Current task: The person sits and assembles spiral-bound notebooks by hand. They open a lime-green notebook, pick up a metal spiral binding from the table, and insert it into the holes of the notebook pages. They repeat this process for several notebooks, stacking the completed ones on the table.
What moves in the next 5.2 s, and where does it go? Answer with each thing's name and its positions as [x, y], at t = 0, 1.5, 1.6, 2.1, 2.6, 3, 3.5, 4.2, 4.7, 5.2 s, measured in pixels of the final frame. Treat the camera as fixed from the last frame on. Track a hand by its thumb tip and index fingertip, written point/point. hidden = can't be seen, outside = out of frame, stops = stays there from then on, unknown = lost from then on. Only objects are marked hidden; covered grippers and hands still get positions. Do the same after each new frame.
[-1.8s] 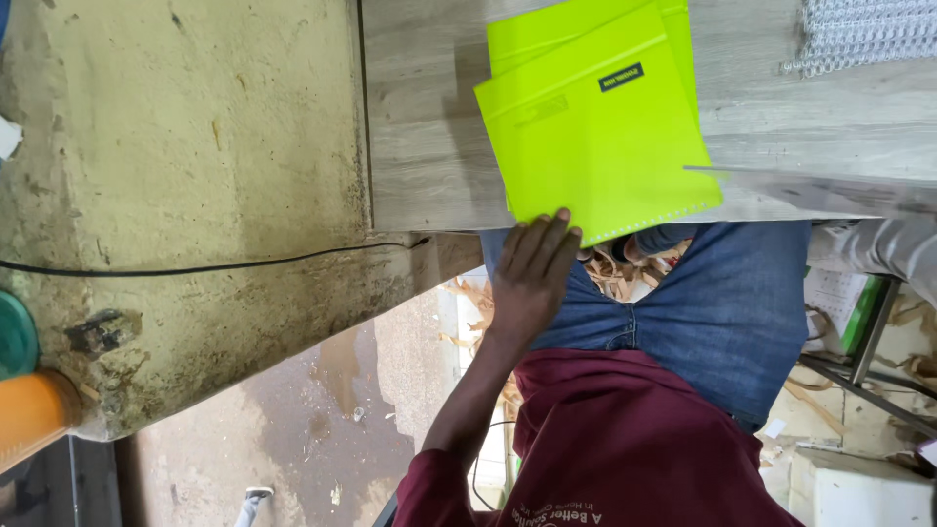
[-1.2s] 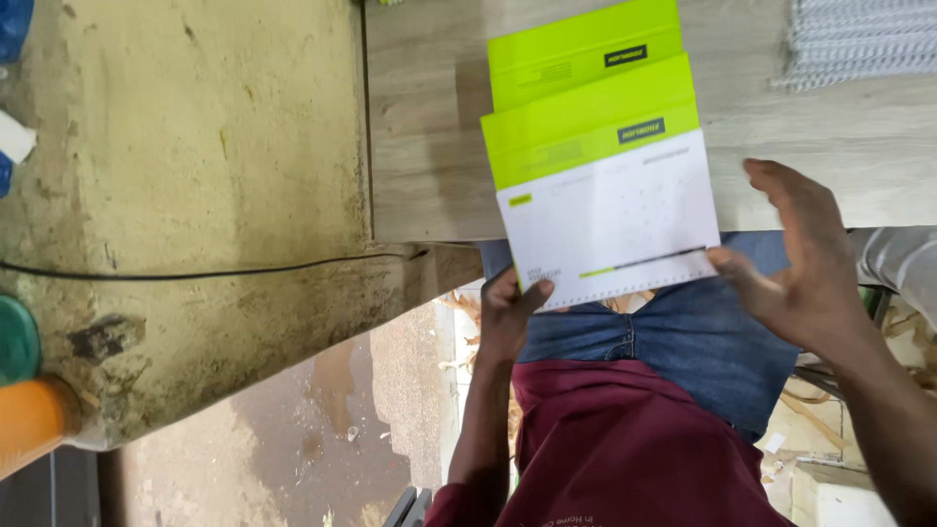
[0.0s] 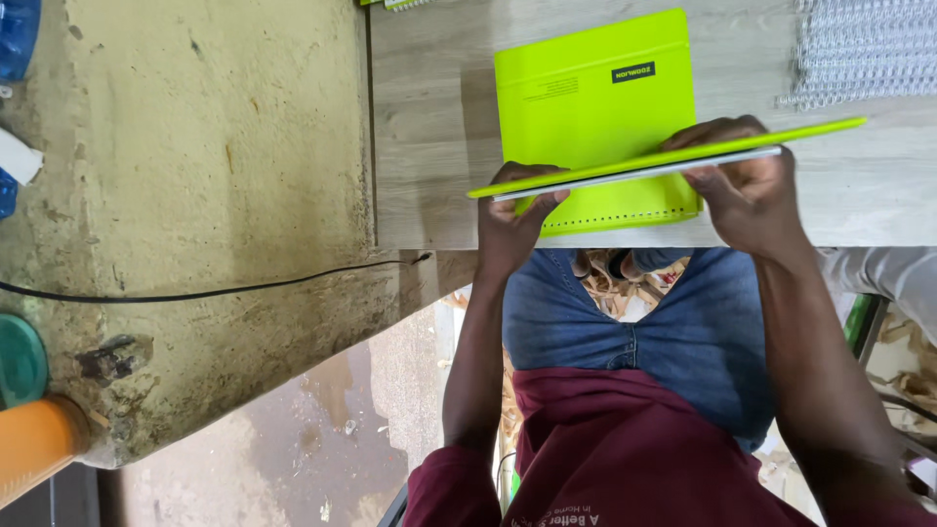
white calendar page set: [637, 174] [622, 174] [619, 163] [622, 141] [658, 141] [663, 159] [567, 195] [560, 202] stops
lime-green calendar cover: [651, 161] [627, 135] [634, 147] [625, 97] [654, 91] [667, 110] [557, 159] [551, 171] stops
white wire spiral binding: hidden hidden hidden hidden hidden hidden hidden [924, 97] [786, 115] [757, 112]
white wire spiral binding: hidden hidden hidden hidden hidden hidden hidden outside [766, 150] [766, 150]
left hand: [562, 191]/[553, 177] [536, 182]/[530, 156] [535, 177]/[527, 159] [556, 179]/[544, 152] [574, 182]/[554, 138] [572, 240]/[572, 201] [523, 265]/[515, 243] [518, 268]/[510, 247] [520, 267]/[513, 249] [521, 274]/[518, 255]
right hand: [685, 164]/[688, 149] [714, 149]/[711, 128] [715, 142]/[740, 184] [687, 153]/[720, 165] [744, 136]/[756, 73] [743, 173]/[749, 116] [835, 167]/[852, 151] [916, 132]/[925, 124] [880, 147]/[881, 130] [818, 115]/[815, 104]

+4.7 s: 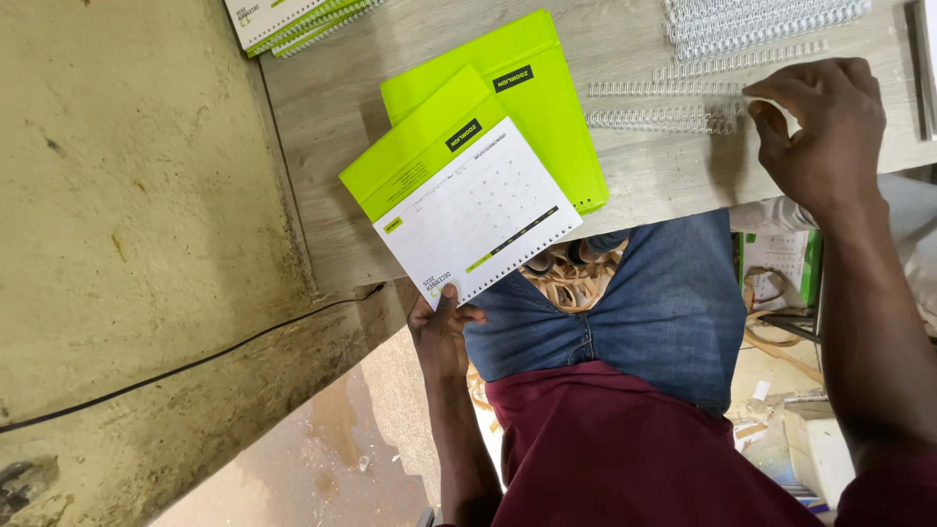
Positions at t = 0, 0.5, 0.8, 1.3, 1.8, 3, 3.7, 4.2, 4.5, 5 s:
white calendar page set: [479, 214] [481, 220] [481, 220] [484, 221] [489, 217] [488, 214] [493, 212] [494, 209] [501, 209] [505, 207]
lime-green calendar cover: [461, 186] [463, 193] [462, 194] [465, 195] [466, 190] [464, 189] [469, 187] [469, 180] [476, 179] [482, 175]
white wire spiral binding: [668, 89] [646, 90] [646, 90] [715, 99] [527, 288] [523, 285] [542, 268] stops
left hand: [451, 285]/[444, 268] [454, 293]/[450, 273] [451, 293]/[451, 275] [457, 295]/[457, 275] [460, 290]/[465, 282] [467, 299]/[473, 293] [474, 306]/[461, 285] [467, 299]/[478, 295] [473, 299]/[485, 301] [480, 294]/[482, 301]
right hand: [757, 105]/[753, 89] [699, 83]/[696, 72] [711, 67]/[699, 59] [684, 130]/[734, 132] [485, 320]/[503, 325] [470, 307]/[501, 312] [501, 292]/[523, 314] [515, 291]/[523, 297] [523, 301]/[528, 300] [515, 285]/[533, 307]

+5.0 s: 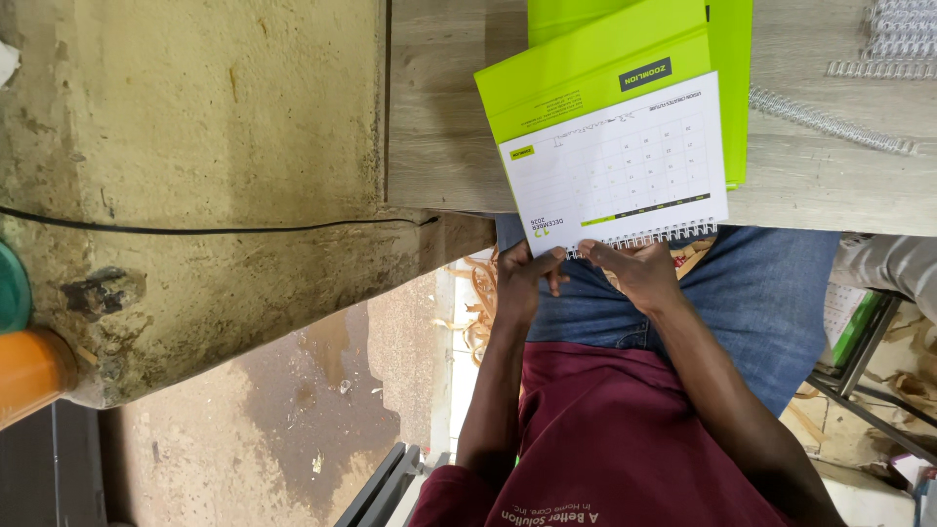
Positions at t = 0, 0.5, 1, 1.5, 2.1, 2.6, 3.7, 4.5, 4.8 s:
lime-green calendar cover: [603, 124] [609, 126] [612, 117] [616, 117] [619, 112] [610, 116] [615, 127] [773, 68] [759, 118]
white wire spiral binding: [638, 242] [618, 244] [624, 236] [620, 238] [624, 237] [621, 238] [633, 239] [875, 148] [844, 224]
left hand: [562, 248]/[561, 256] [546, 244]/[555, 253] [607, 229]/[600, 268] [654, 228]/[634, 275] [686, 216]/[674, 244] [673, 238]/[656, 213] [572, 238]/[566, 236] [686, 287]/[677, 238] [409, 278]/[480, 206]
right hand: [596, 250]/[605, 278] [589, 233]/[585, 267] [634, 217]/[639, 234] [689, 208]/[682, 220] [701, 209]/[692, 233] [694, 206]/[686, 221] [610, 225]/[607, 265] [851, 153]/[866, 164] [849, 255]/[786, 211]

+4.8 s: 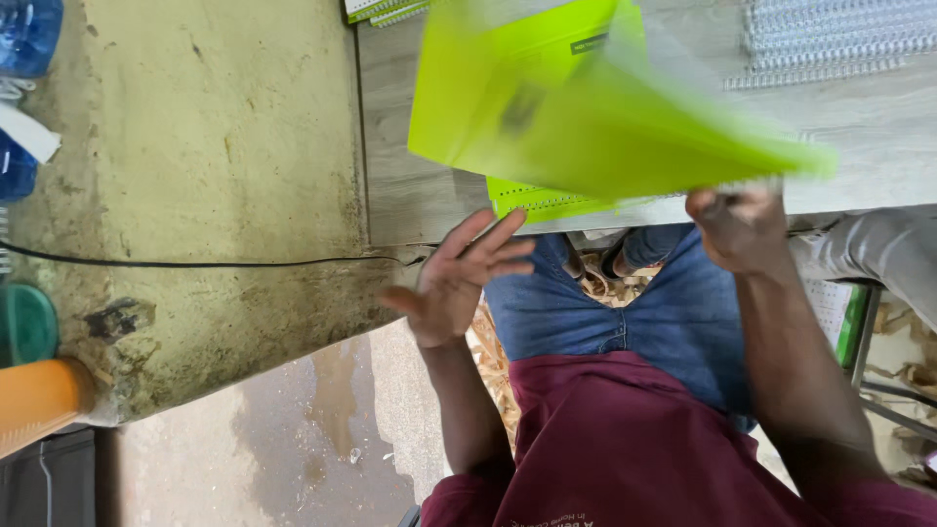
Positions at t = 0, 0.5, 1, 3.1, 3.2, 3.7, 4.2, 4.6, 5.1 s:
lime-green calendar cover: [600, 102] [517, 133] outside outside stops
white wire spiral binding: [725, 187] outside hidden hidden hidden hidden hidden hidden hidden
lime-green calendar cover: [564, 102] [564, 102] [564, 102] [597, 79] [588, 106] [580, 169] [540, 56] [533, 30] [581, 126]
white calendar page set: hidden hidden hidden hidden [782, 139] [610, 223] [583, 123] [583, 121] [569, 152]
left hand: [388, 293]/[442, 223] [440, 187]/[431, 162] outside [548, 223]/[563, 211] [563, 251]/[580, 233] [549, 261]/[548, 246] [503, 154]/[485, 121] [516, 141]/[475, 114] [535, 186]/[530, 164]
right hand: [734, 211]/[681, 185] [731, 109]/[733, 58] [811, 211]/[799, 206] unknown

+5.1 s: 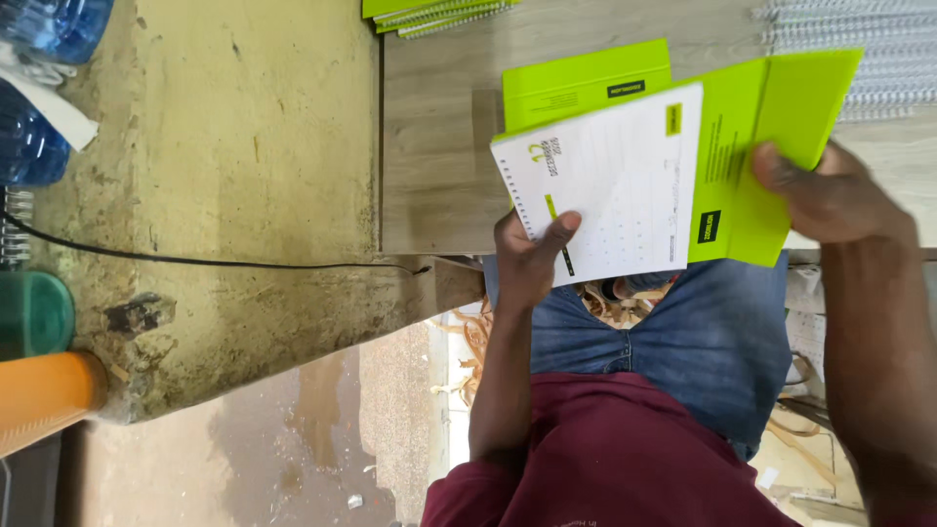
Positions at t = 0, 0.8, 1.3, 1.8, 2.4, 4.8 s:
white wire spiral binding: [786, 159] [786, 159] [786, 159] [786, 159] [746, 154] hidden
lime-green calendar cover: [681, 168] [622, 139] [626, 135] [620, 91] [582, 176] [570, 185]
white calendar page set: [603, 183] [608, 177] [611, 161] [623, 133] [589, 205] [581, 213]
left hand: [568, 214]/[563, 191] [509, 180]/[517, 161] [550, 178]/[542, 166] [558, 153]/[534, 123] [532, 270]/[538, 258] [530, 276]/[543, 276]
right hand: [765, 162]/[727, 144] [679, 167]/[704, 177] [649, 157]/[657, 164] [691, 138]/[699, 124] [771, 170]/[780, 161] unknown

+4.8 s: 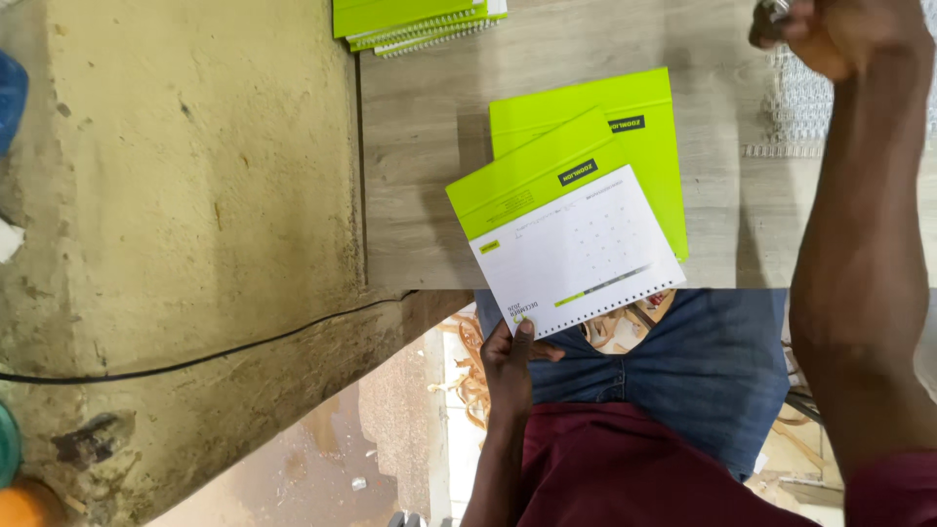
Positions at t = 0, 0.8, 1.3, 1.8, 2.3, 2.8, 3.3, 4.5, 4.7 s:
white wire spiral binding: hidden [614, 346] [605, 350] [607, 344] [599, 317] [606, 311] [631, 317] [612, 311] [612, 305]
lime-green calendar cover: [565, 222] [567, 209] [567, 208] [566, 208] [566, 207] [567, 205] [602, 209] [596, 204] [592, 197]
white calendar page set: [577, 253] [582, 240] [582, 239] [581, 238] [581, 238] [582, 237] [610, 245] [601, 237] [597, 232]
left hand: [524, 323]/[538, 320] [529, 310]/[537, 304] [528, 310]/[536, 305] [535, 329]/[537, 308] [537, 325]/[529, 297] [545, 319]/[548, 316] [570, 321]/[566, 321] [614, 298]/[601, 342] [618, 296]/[601, 344]

